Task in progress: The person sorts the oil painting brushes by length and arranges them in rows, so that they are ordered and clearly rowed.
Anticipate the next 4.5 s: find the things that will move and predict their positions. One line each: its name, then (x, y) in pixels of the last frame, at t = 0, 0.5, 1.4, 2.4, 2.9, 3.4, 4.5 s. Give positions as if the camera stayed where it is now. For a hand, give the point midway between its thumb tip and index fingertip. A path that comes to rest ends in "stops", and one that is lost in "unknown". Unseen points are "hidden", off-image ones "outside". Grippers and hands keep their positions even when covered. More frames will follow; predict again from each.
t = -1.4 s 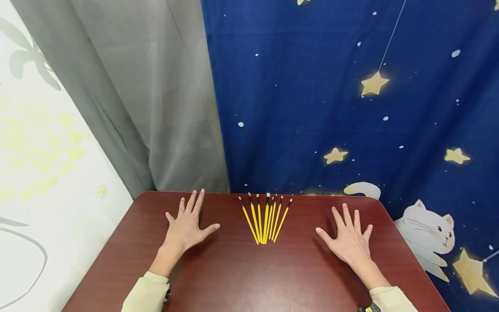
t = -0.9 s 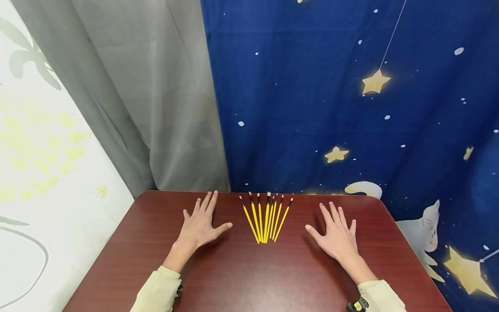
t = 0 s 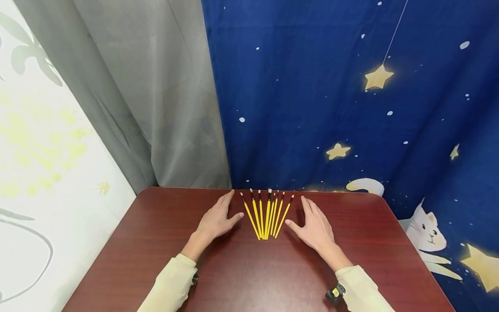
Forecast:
left hand: (233, 203) (242, 200) (248, 199) (249, 202) stops
right hand: (291, 209) (282, 207) (269, 204) (264, 206) stops

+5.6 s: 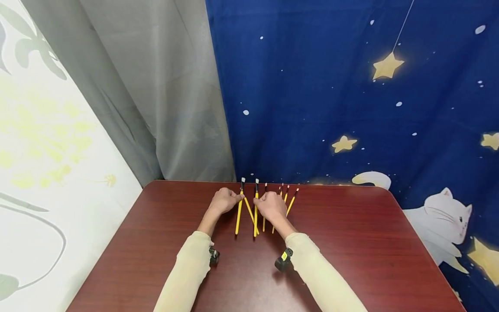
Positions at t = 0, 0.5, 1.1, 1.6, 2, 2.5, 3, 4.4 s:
yellow wide-tip paintbrush: (240, 206) (229, 205) (226, 205) stops
yellow wide-tip paintbrush: (257, 207) (242, 208) (236, 208) (234, 209) stops
left hand: (234, 202) (224, 202) (221, 200) (221, 200) (223, 201) (219, 201) (219, 200) (218, 191)
right hand: (253, 205) (239, 205) (233, 200) (231, 201) (229, 205) (228, 202) (228, 202) (238, 197)

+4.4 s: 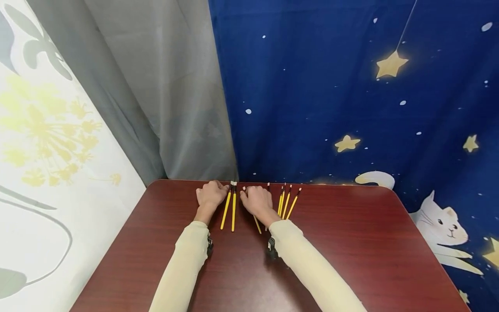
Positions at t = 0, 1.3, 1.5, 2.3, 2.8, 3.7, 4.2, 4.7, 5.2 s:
yellow medium-tip paintbrush: (253, 211) (253, 211) (253, 211) (253, 211) (252, 210) (253, 210) (254, 211) (256, 211) (257, 222)
yellow medium-tip paintbrush: (268, 207) (268, 207) (268, 207) (268, 207) (267, 207) (267, 207) (266, 207) (267, 209) (271, 221)
left hand: (221, 191) (234, 185) (237, 188) (243, 203) (248, 206) (246, 209) (249, 209) (249, 210) (251, 221)
right hand: (240, 197) (290, 187) (293, 190) (273, 204) (263, 209) (263, 209) (263, 210) (265, 214) (268, 224)

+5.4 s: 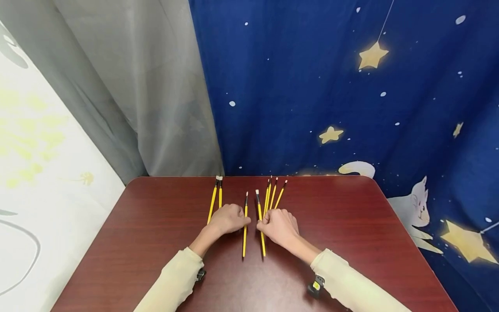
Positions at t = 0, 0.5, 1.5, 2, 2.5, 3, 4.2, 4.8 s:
yellow medium-tip paintbrush: (246, 224) (247, 244) (256, 265) (261, 267) stops
yellow medium-tip paintbrush: (260, 223) (270, 245) (271, 267) stops
left hand: (239, 223) (240, 243) (248, 262) (254, 265) (257, 263) (258, 256) (266, 203) (260, 196)
right hand: (258, 226) (266, 248) (270, 271) (271, 274) (270, 271) (271, 264) (266, 220) (266, 201)

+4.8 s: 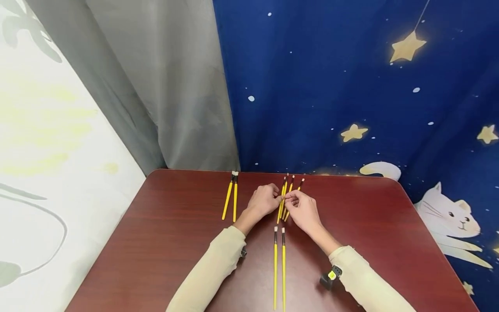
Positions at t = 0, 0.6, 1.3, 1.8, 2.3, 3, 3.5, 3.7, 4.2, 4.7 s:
right hand: (282, 200) (284, 182) (286, 188) (287, 188) (285, 189) (282, 190) (280, 191) stops

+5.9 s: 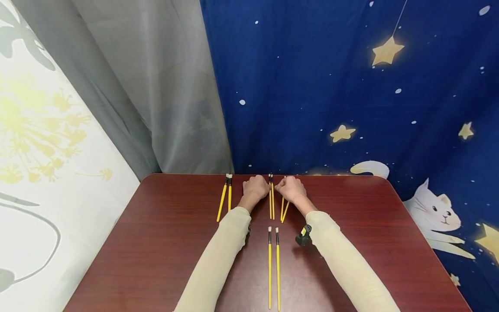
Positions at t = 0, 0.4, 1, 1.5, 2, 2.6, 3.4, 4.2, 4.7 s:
thin yellow paintbrush: (288, 201) (288, 201) (289, 200) (289, 200) (290, 201) (286, 198) (282, 196) stops
left hand: (263, 189) (267, 187) (280, 197) (279, 197) (277, 196) (275, 193) (271, 193) stops
right hand: (272, 189) (282, 186) (290, 194) (289, 196) (289, 194) (285, 192) (279, 190) stops

